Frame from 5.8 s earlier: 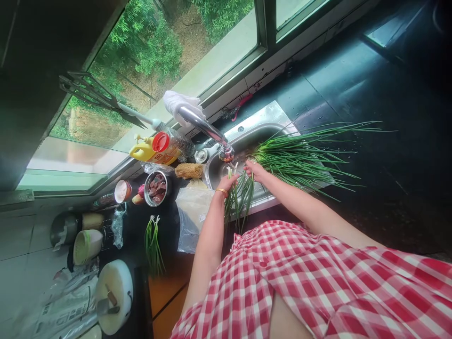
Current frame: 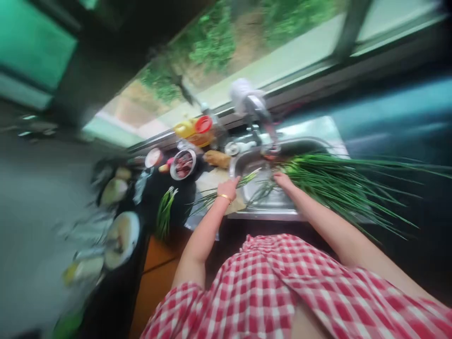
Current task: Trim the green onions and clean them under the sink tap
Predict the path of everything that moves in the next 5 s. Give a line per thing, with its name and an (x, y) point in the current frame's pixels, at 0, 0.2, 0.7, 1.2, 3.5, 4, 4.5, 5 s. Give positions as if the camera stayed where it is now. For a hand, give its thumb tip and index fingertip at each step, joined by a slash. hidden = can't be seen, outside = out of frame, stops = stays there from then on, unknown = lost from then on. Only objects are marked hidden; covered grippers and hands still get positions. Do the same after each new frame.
small bunch of green onions: (222, 191) (188, 204) (161, 207) hidden hidden hidden hidden hidden
small bunch of green onions: (265, 190) (263, 191) (264, 193) (271, 181) (262, 182) (258, 186) (258, 186) (264, 182)
left hand: (233, 189)/(240, 177) (198, 196)/(200, 183) (181, 196)/(175, 190) (281, 163)/(283, 166) (273, 161)/(270, 161) (272, 166)/(269, 164) unknown
right hand: (271, 181)/(271, 179) (265, 186)/(273, 180) (266, 190)/(263, 186) (270, 182)/(275, 180) (267, 160)/(269, 161) (276, 156)/(275, 161) (279, 157)/(278, 162) (285, 151)/(280, 156)

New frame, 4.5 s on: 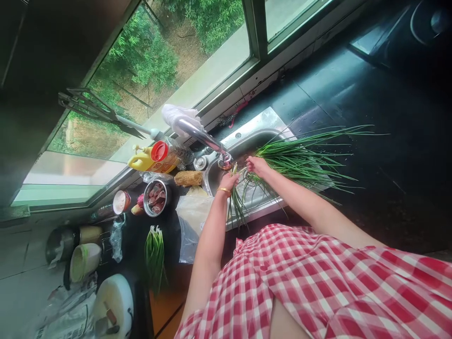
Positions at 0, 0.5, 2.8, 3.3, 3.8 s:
small bunch of green onions: (235, 193) (238, 188) hidden (238, 180) (222, 175)
right hand: (242, 159)/(243, 164) (245, 152)/(243, 158) (239, 168)/(242, 171) (227, 164)/(226, 167) (234, 184)/(236, 188)

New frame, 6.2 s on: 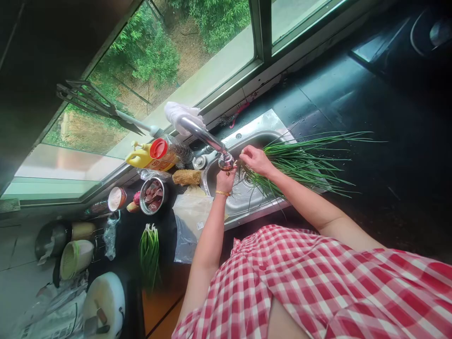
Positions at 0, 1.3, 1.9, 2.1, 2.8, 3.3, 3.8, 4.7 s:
small bunch of green onions: (239, 176) (209, 176) (188, 191) (151, 212) (135, 256) hidden hidden hidden
small bunch of green onions: hidden hidden hidden hidden (239, 183) (241, 189) (236, 193) (225, 193)
left hand: (237, 170)/(238, 169) (191, 161)/(194, 163) (172, 180)/(175, 182) (125, 204)/(131, 204) (159, 214)/(153, 215) (243, 178)/(244, 171) (243, 185)/(244, 183) unknown
right hand: (241, 156)/(243, 157) (234, 189)/(232, 187) (255, 181)/(255, 183) unknown

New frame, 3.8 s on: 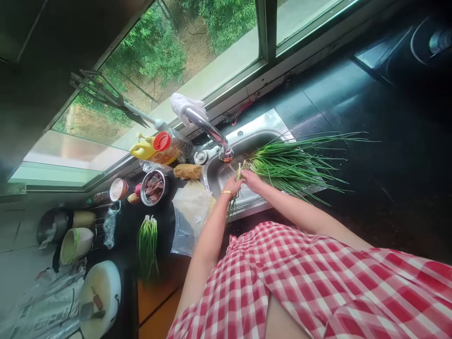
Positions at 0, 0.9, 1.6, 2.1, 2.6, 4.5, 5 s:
small bunch of green onions: (234, 188) (223, 188) (236, 184) (237, 181) (237, 176) (185, 177) (116, 254)
right hand: (238, 171)/(237, 175) (237, 171)/(239, 174) (243, 162)/(242, 164) (244, 161)/(243, 161) (238, 166)/(242, 167) (242, 169)/(244, 171) (255, 169)/(260, 174)

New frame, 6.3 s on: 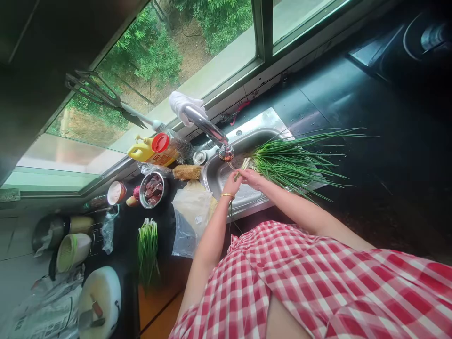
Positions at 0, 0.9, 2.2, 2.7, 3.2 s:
small bunch of green onions: (236, 183) (238, 185) (242, 181) (245, 179) (220, 163)
left hand: (243, 178)/(241, 175) (240, 170)/(245, 174) (246, 169)/(247, 168) (245, 162)/(245, 165) (214, 156)/(215, 153)
right hand: (237, 169)/(237, 172) (239, 165)/(238, 168) (237, 161)/(236, 161) (246, 141)/(242, 147) (235, 174)/(233, 174)

